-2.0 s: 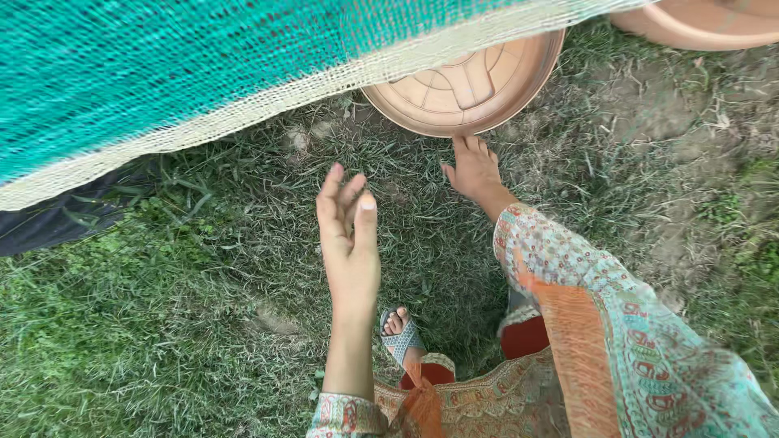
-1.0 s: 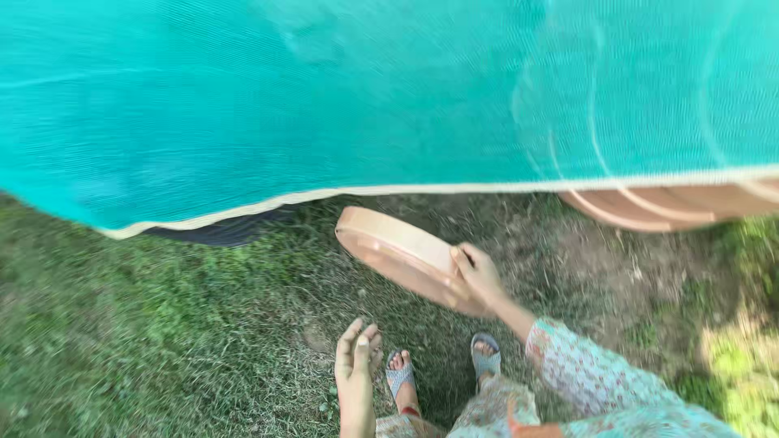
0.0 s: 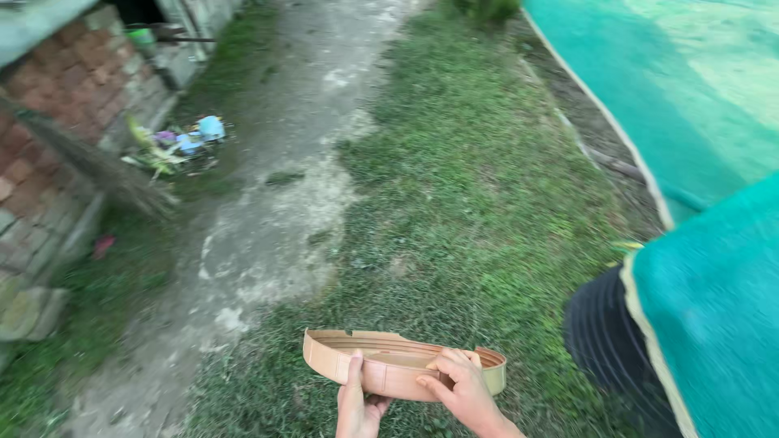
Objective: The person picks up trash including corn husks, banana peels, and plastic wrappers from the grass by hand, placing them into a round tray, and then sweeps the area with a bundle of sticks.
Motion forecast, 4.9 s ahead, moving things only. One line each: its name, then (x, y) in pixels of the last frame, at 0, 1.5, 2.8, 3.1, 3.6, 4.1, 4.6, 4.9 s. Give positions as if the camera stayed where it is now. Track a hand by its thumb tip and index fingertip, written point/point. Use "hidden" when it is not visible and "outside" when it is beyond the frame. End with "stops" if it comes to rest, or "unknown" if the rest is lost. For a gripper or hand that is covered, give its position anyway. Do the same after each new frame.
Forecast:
round terracotta-colored plastic tray: (404, 365) (104, 208) (210, 105) (217, 106) (246, 117) (257, 134) (227, 125) (227, 125)
white plastic bag with teal contents: (212, 127) (212, 127) (212, 127) (212, 127) (212, 127) (212, 127) (212, 127) (199, 137)
left hand: (354, 356)/(368, 356) (98, 284)/(109, 291) (127, 148)/(134, 152) (150, 138)/(156, 141) (192, 161)/(198, 164) (202, 170)/(204, 171) (212, 175)/(210, 183) (215, 176)/(213, 184)
right hand: (421, 380)/(432, 375) (209, 203)/(213, 204) (239, 115)/(249, 121) (244, 115)/(253, 122) (271, 130)/(272, 134) (282, 147)/(283, 153) (227, 162)/(244, 157) (226, 173)/(237, 157)

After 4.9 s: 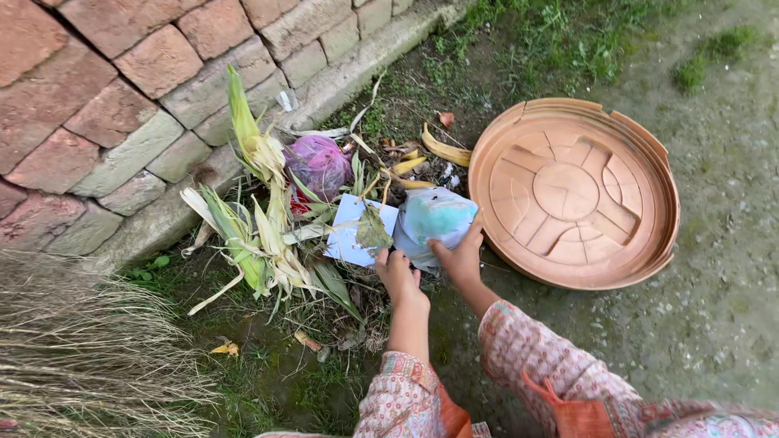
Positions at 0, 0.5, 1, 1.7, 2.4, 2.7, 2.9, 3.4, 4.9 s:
white plastic bag with teal contents: (435, 224) (476, 202) (560, 176) (525, 154) stops
small pale blue paper bag: (360, 231) (360, 231) (360, 231) (360, 231) (376, 223) (399, 203) (429, 168) (526, 129) (480, 81)
large green and cream corn husk bunch: (253, 243) (253, 243) (253, 243) (253, 243) (253, 243) (253, 243) (253, 243) (253, 243) (229, 228)
left hand: (401, 252)/(385, 250) (386, 239)/(378, 237) (377, 238)/(371, 229) (308, 245)/(306, 238) (349, 230)/(331, 220) (365, 209)/(358, 205) (394, 183)/(375, 161) (444, 193)/(433, 178) (278, 222)/(214, 239)
right hand: (431, 244)/(485, 212) (493, 219)/(504, 212) (558, 199)/(559, 195) (437, 221)/(436, 220) (390, 233)/(403, 225) (409, 214)/(412, 207) (440, 181)/(439, 174) (537, 132)/(536, 136) (413, 192)/(407, 188)

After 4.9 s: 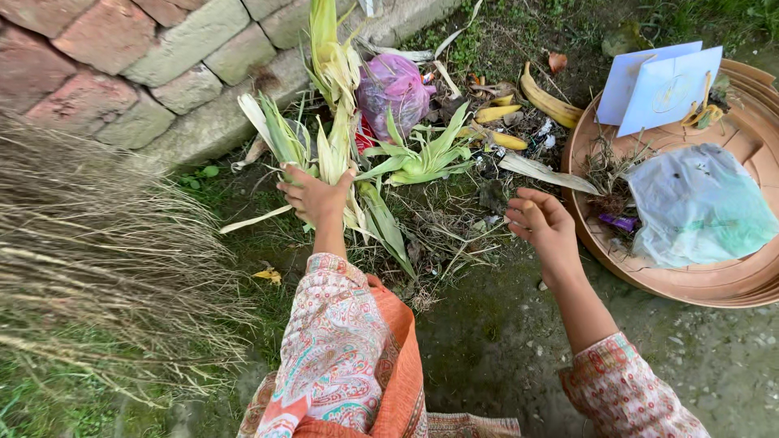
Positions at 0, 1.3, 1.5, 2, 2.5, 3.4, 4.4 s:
large green and cream corn husk bunch: (310, 164) (338, 126) (466, 87) (632, 117) (760, 157) outside outside
long green corn husk leaf: (386, 227) (386, 227) (386, 227) (386, 227) (386, 227) (404, 193) (462, 157)
leafy green corn husk bunch: (424, 156) (424, 156) (424, 156) (424, 156) (424, 156) (424, 156) (460, 123)
left hand: (354, 174)/(282, 167) (382, 153)/(338, 151) (478, 139)/(431, 115) (615, 210)/(584, 156) (603, 226)/(593, 203) (415, 216)/(381, 209) (420, 170)/(441, 119)
right hand: (528, 202)/(520, 194) (524, 205)/(522, 195) (508, 177)/(552, 130) (609, 198)/(597, 172) (727, 200)/outside (524, 250)/(507, 231) (521, 238)/(508, 222)

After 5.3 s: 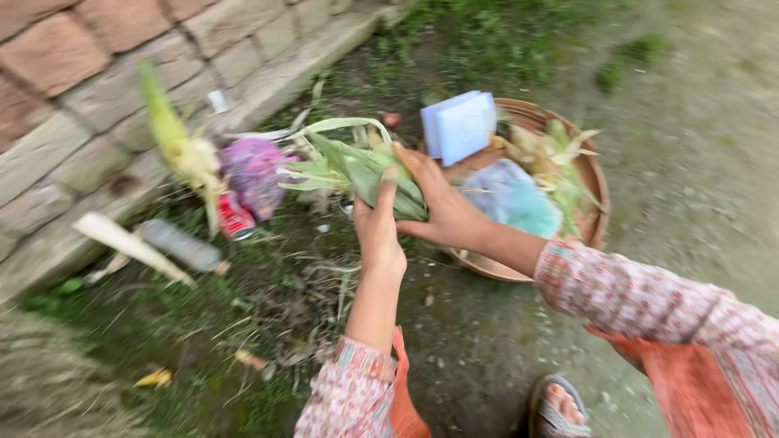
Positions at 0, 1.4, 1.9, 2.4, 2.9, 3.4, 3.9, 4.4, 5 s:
long green corn husk leaf: (377, 183) (574, 142) (569, 171) stops
leafy green corn husk bunch: (353, 164) (571, 101) (540, 127) stops
clump of dry grass and twigs: (314, 310) (314, 310) (314, 310) (314, 310) (320, 309) (344, 305) (348, 296) (385, 268) (529, 149)
left hand: (386, 178)/(372, 167) (425, 226)/(421, 223) (288, 245)/(278, 237) (278, 346)/(257, 361) (314, 315)/(286, 330) (329, 305)/(319, 311) (336, 283)/(339, 287) (371, 247)/(373, 248) (350, 253)/(350, 245)
right hand: (396, 228)/(400, 148) (595, 140)/(610, 152) (374, 267)/(349, 222) (347, 295)/(327, 281) (360, 336)/(325, 290) (360, 307)/(347, 291) (352, 331)/(335, 275) (381, 267)/(386, 239) (525, 150)/(559, 128)

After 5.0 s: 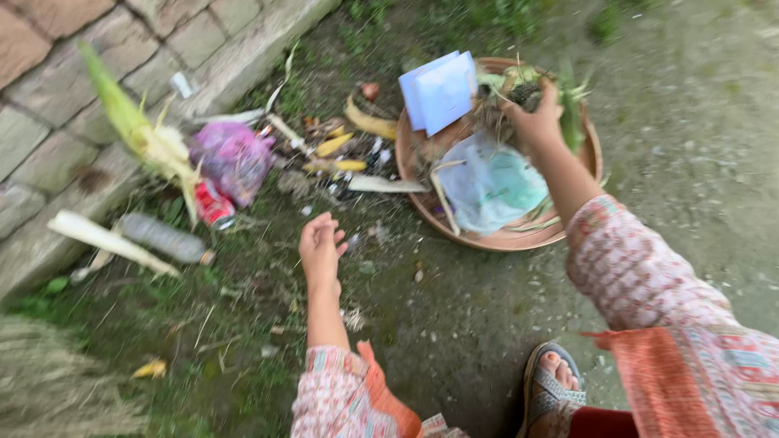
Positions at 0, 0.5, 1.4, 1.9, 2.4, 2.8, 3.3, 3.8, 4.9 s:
clump of dry grass and twigs: (511, 107) (479, 114) stops
small dark blue-gray scrap: (318, 257) (318, 257) (318, 257) (306, 313) (321, 303) (355, 230) (415, 152) hidden hidden
left hand: (329, 225)/(329, 217) (239, 257)/(229, 250) (261, 319)/(248, 312) (308, 340)/(303, 334) (313, 303)/(288, 288) (332, 301)/(325, 287) (383, 270)/(379, 261) (464, 177)/(438, 151) (323, 314)/(309, 313)
right hand: (506, 107)/(542, 81) (346, 301)/(332, 288) (348, 309)/(332, 309) (347, 307)/(339, 296) (373, 305)/(359, 302) (398, 256)/(386, 238) (439, 181)/(435, 171) (489, 142)/(493, 123) (435, 218)/(423, 218)

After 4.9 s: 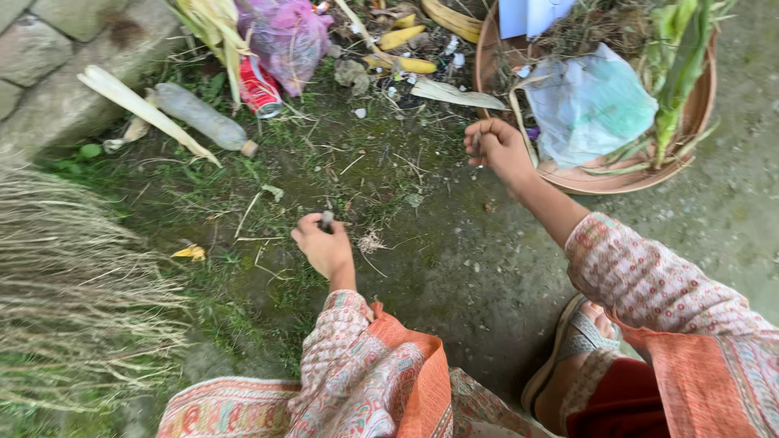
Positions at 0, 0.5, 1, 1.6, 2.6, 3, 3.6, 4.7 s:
small gray debris piece: (326, 220) (314, 198) hidden hidden hidden hidden hidden hidden
yellow banana peel: (400, 51) (400, 51) (400, 51) (400, 51) (400, 51) (396, 29) (339, 39) outside
pale dry corn husk strip: (456, 95) (456, 95) (456, 95) (456, 95) (422, 83) (385, 67) (367, 77) (507, 21)
left hand: (335, 223)/(320, 219) (321, 197)/(307, 198) (450, 109)/(433, 99) outside (171, 143)/(163, 118) (227, 154)/(219, 130) (313, 108)/(306, 88) (434, 126)/(417, 114)
right hand: (484, 138)/(470, 134) (482, 216)/(483, 198) (560, 102)/(557, 90) (386, 66)/(365, 18) (446, 123)/(446, 90) (422, 57)/(411, 36) (387, 48)/(362, 23) (568, 46)/outside

